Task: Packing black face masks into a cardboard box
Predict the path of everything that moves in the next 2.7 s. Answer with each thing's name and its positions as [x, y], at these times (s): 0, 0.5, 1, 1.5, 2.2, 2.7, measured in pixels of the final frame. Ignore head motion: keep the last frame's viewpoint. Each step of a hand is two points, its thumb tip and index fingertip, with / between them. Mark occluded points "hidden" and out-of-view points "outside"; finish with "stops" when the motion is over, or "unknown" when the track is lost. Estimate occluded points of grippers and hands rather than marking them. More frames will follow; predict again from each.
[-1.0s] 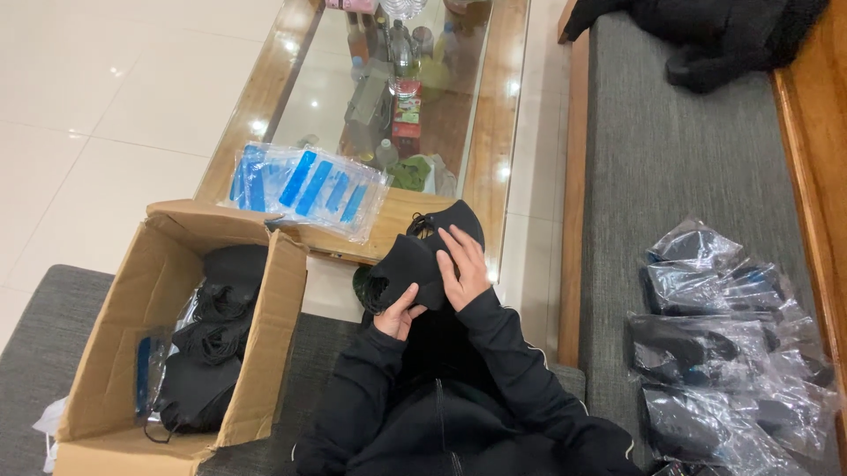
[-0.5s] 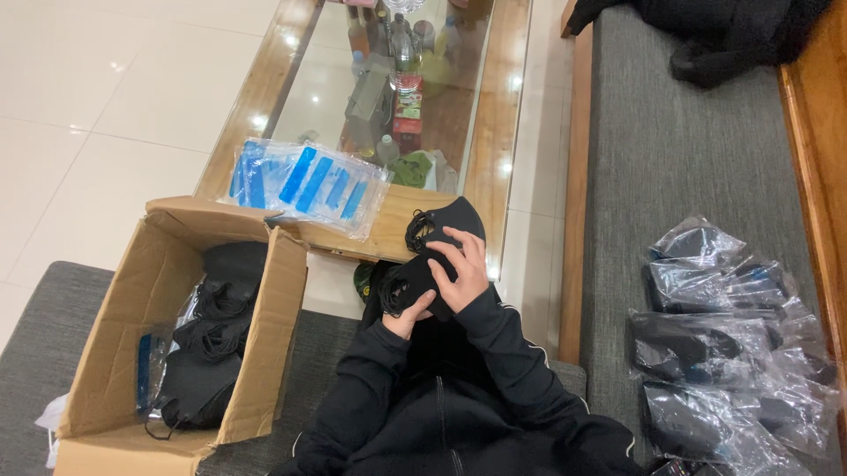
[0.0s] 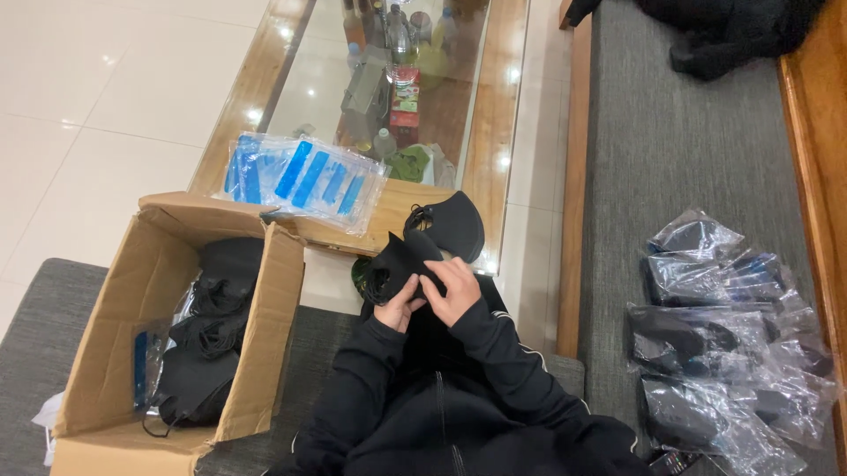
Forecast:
single black face mask: [423, 251] [414, 254] [448, 214] stops
left hand: [419, 269]/[409, 263] [417, 265]/[415, 271] [397, 268]/[409, 262] [407, 269]/[412, 257] [415, 275]/[424, 271] [413, 279]/[422, 273]
right hand: [421, 278]/[423, 264] [430, 274]/[422, 269] [462, 235]/[468, 226] [463, 237]/[480, 214] [437, 248]/[435, 221] [437, 250]/[434, 224]

